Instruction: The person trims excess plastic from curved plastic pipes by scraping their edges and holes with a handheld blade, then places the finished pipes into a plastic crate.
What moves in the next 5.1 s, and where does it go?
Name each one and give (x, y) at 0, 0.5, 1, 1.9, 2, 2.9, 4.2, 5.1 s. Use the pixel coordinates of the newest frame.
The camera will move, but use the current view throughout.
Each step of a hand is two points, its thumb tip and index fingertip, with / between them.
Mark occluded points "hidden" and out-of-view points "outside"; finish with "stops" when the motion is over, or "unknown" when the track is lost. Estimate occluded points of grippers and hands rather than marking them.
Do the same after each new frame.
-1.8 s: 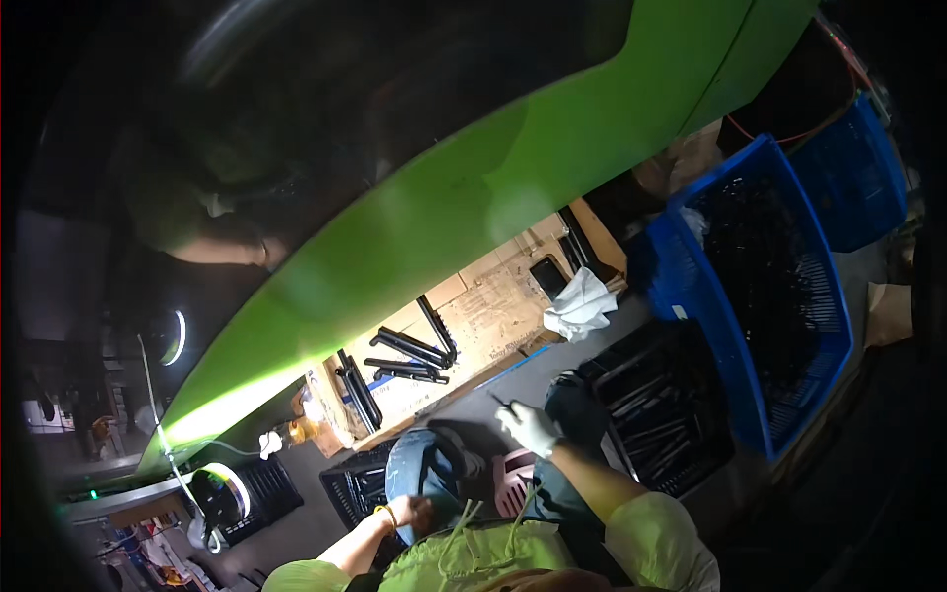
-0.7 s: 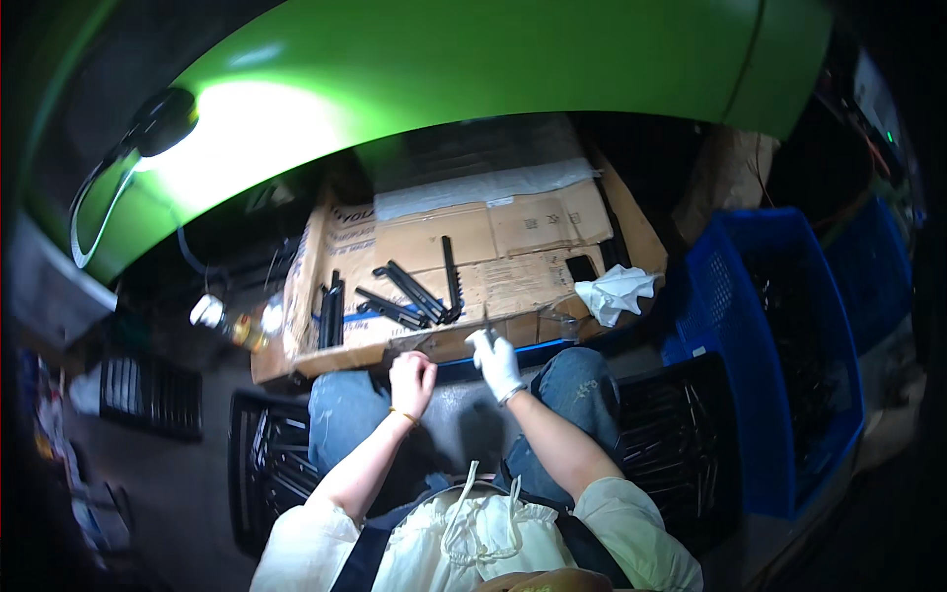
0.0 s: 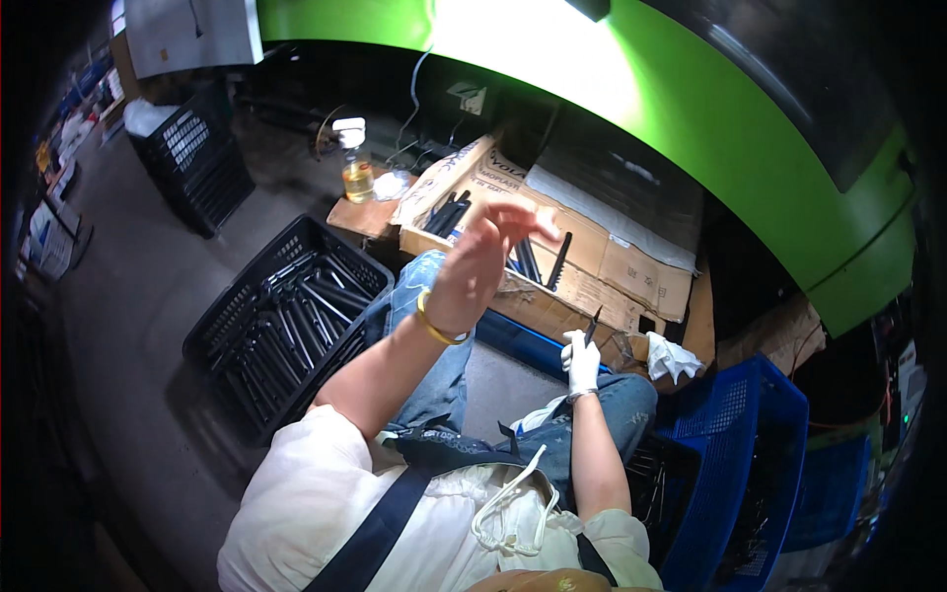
handheld trimming blade: (592, 329) (585, 302) (577, 273) (641, 258) (644, 255) (653, 262) (586, 269) (598, 276)
curved black plastic pipe: (559, 260) (559, 260) (559, 260) (559, 260) (559, 260) (582, 289) (567, 244) (595, 273)
left hand: (481, 224)/(531, 219) (590, 245)/(646, 177) (704, 369)/(732, 314) (520, 258)/(518, 255) (528, 266)/(527, 262) (572, 277)/(568, 286) (564, 250)/(568, 247) (571, 287)/(581, 268)
right hand: (578, 330)/(565, 336) (567, 323)/(564, 323) (565, 280)/(554, 287) (623, 261)/(613, 262) (628, 258)/(618, 258) (636, 258)/(630, 266) (584, 278)/(582, 281) (580, 275)/(579, 280)

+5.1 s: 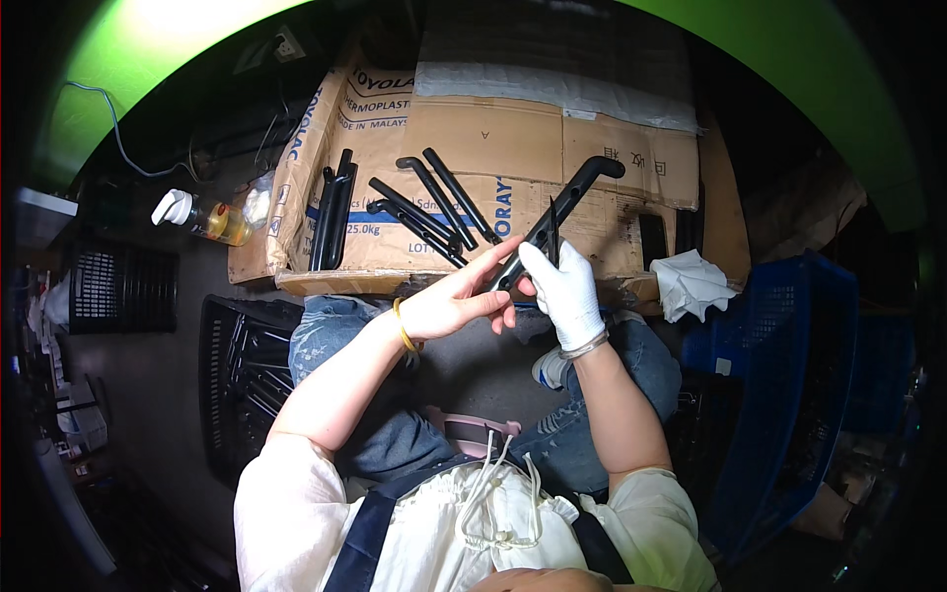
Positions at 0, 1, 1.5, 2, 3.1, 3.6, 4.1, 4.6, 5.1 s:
handheld trimming blade: (553, 237) (495, 284) (496, 286) (494, 293) (496, 291) (500, 293) (498, 289) (524, 269) (549, 250)
curved black plastic pipe: (550, 222) (540, 231) (548, 235) (552, 249) (555, 245) (556, 249) (553, 246) (554, 240) (542, 222)
left hand: (506, 297)/(520, 238) (461, 226)/(507, 244) (470, 232)/(509, 251) (476, 242)/(510, 263) (475, 241)/(513, 264) (481, 242)/(516, 266) (478, 239)/(515, 261) (475, 236)/(517, 257) (512, 288)/(518, 246)
right hand: (523, 249)/(525, 251) (500, 288)/(503, 282) (502, 294)/(506, 286) (504, 299)/(506, 295) (506, 297)/(508, 294) (510, 303)/(512, 298) (508, 296)/(510, 293) (514, 290)/(510, 284) (521, 253)/(520, 252)

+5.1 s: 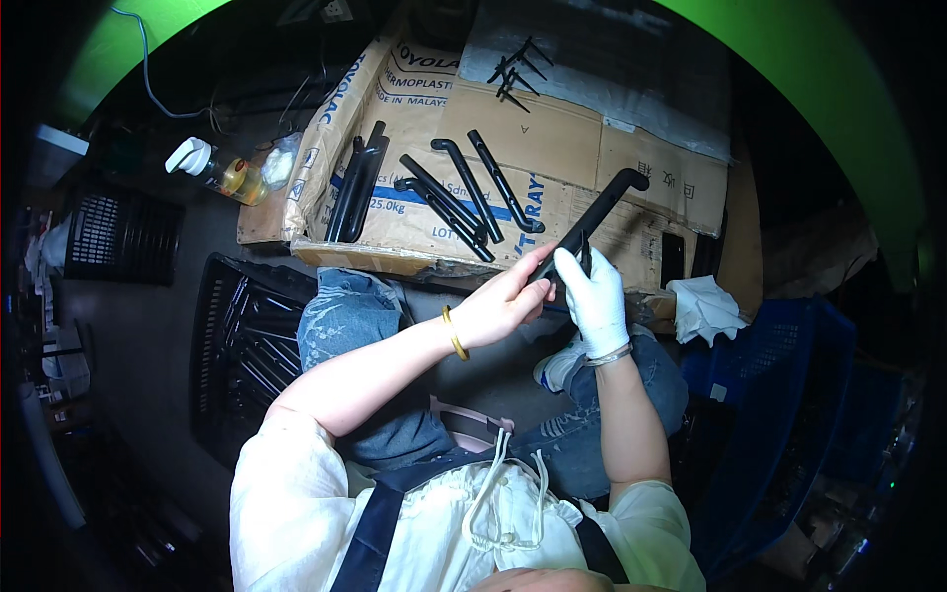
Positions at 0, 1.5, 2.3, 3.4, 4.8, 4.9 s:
handheld trimming blade: (584, 256) (530, 286) (531, 283) (586, 260) (434, 364) (436, 360)
curved black plastic pipe: (583, 228) (560, 196) (558, 195) (581, 237) (448, 258) (445, 256)
left hand: (545, 289)/(554, 248) (521, 288)/(528, 226) (515, 285)/(524, 223) (543, 303)/(534, 270) (423, 358)/(420, 307) (423, 357)/(416, 309)
right hand: (557, 255)/(555, 253) (538, 296)/(542, 292) (537, 293)/(543, 292) (554, 250)/(556, 251) (438, 376)/(447, 380) (436, 374)/(449, 378)

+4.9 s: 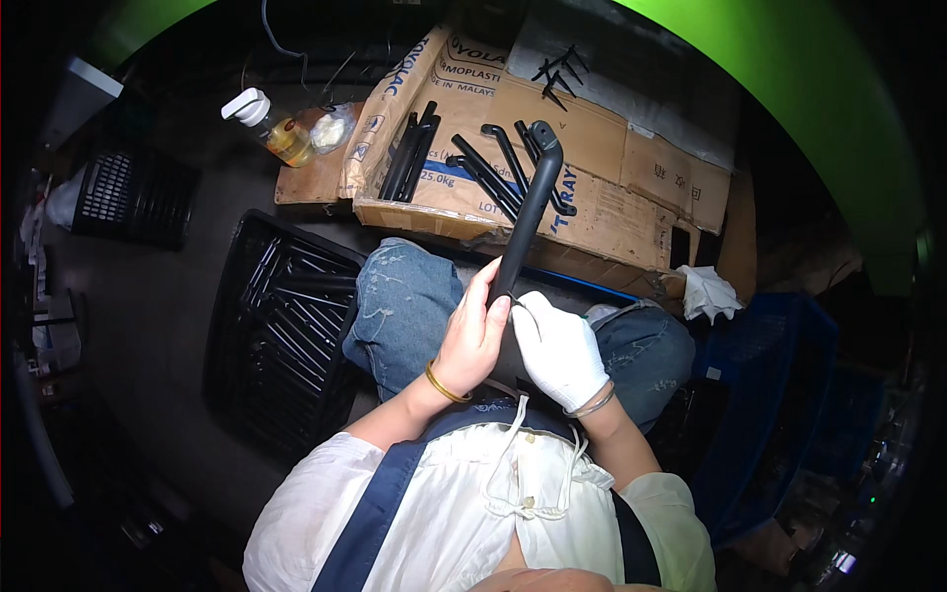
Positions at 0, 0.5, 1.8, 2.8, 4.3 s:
curved black plastic pipe: (530, 216) (521, 217) (437, 201) (547, 254) (539, 182)
left hand: (503, 300)/(498, 259) (504, 295)/(498, 261) (430, 250)/(443, 243) (494, 281)/(499, 269) (451, 230)/(445, 220)
right hand: (518, 313)/(524, 319) (511, 310)/(518, 317) (510, 302)/(519, 293) (531, 261)/(537, 267) (531, 194)/(535, 191)

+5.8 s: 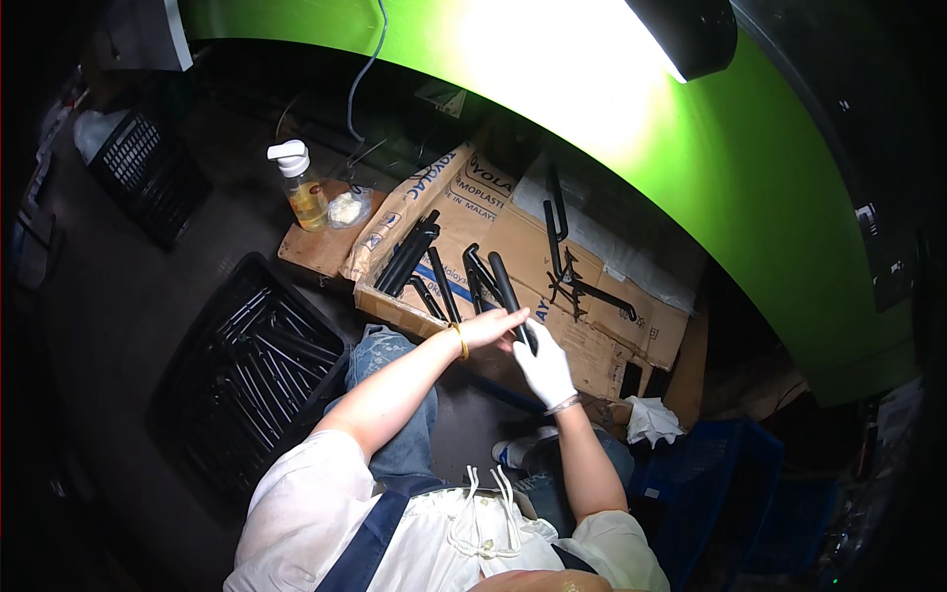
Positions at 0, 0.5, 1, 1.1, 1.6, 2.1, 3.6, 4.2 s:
handheld trimming blade: hidden hidden hidden hidden hidden hidden (545, 386) (518, 404)
curved black plastic pipe: (512, 302) (453, 282) (461, 280) (463, 278) (460, 289) (477, 297) (512, 397) (511, 387)
branched black plastic sprue: (565, 286) (565, 286) (568, 283) (573, 280) (712, 402) hidden hidden hidden
left hand: (526, 309)/(530, 330) (465, 272)/(467, 288) (475, 271)/(475, 286) (475, 270)/(475, 285) (472, 279)/(473, 295) (493, 295)/(482, 308) (486, 435)/(496, 423) (475, 442)/(479, 405)
right hand: (517, 341)/(527, 316) (565, 320)/(566, 316) (567, 311)/(569, 307) (577, 305)/(578, 301) (714, 430)/(717, 421) (709, 452)/(706, 445) (521, 378)/(516, 385) (494, 395)/(496, 399)

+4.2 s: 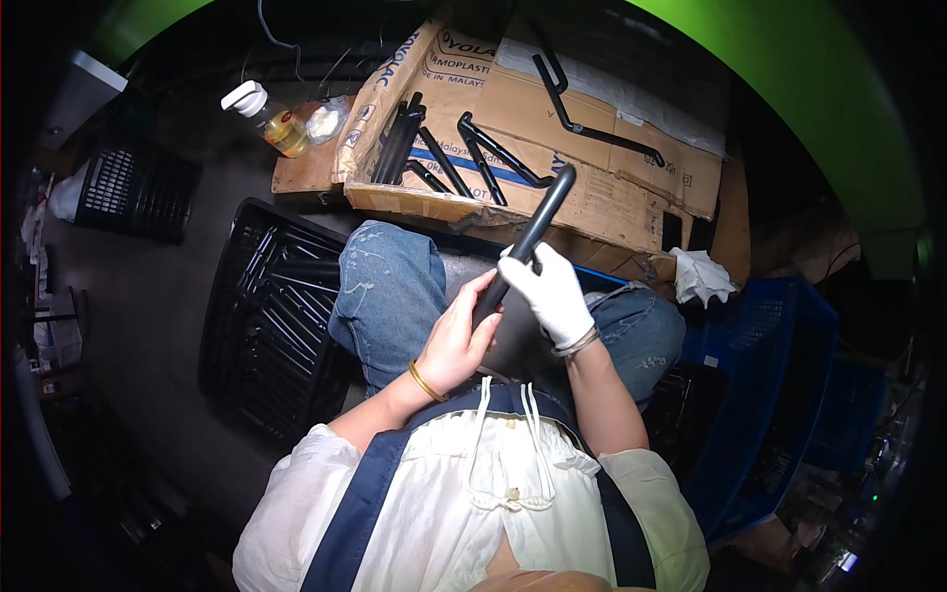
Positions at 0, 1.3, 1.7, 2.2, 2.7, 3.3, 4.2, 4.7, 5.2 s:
handheld trimming blade: (536, 265) (561, 241) (532, 272) (494, 311) (490, 310) (595, 242) (514, 309) (513, 316) (528, 289)
curved black plastic pipe: (524, 247) (520, 280) (489, 243) (495, 250) (492, 253) (518, 295) (449, 364) (456, 361) (476, 311)
left hand: (496, 319)/(493, 275) (498, 314)/(517, 303) (475, 298)/(483, 273) (482, 307)/(484, 278) (482, 309)/(481, 282) (491, 342)/(490, 310) (494, 304)/(502, 303) (500, 313)/(504, 313) (484, 273)/(494, 279)
right hand: (504, 259)/(510, 265) (541, 237)/(521, 243) (516, 304)/(512, 308) (498, 318)/(502, 320) (489, 320)/(496, 321) (572, 231)/(581, 218) (519, 315)/(517, 308) (515, 323)/(519, 323) (501, 290)/(513, 264)

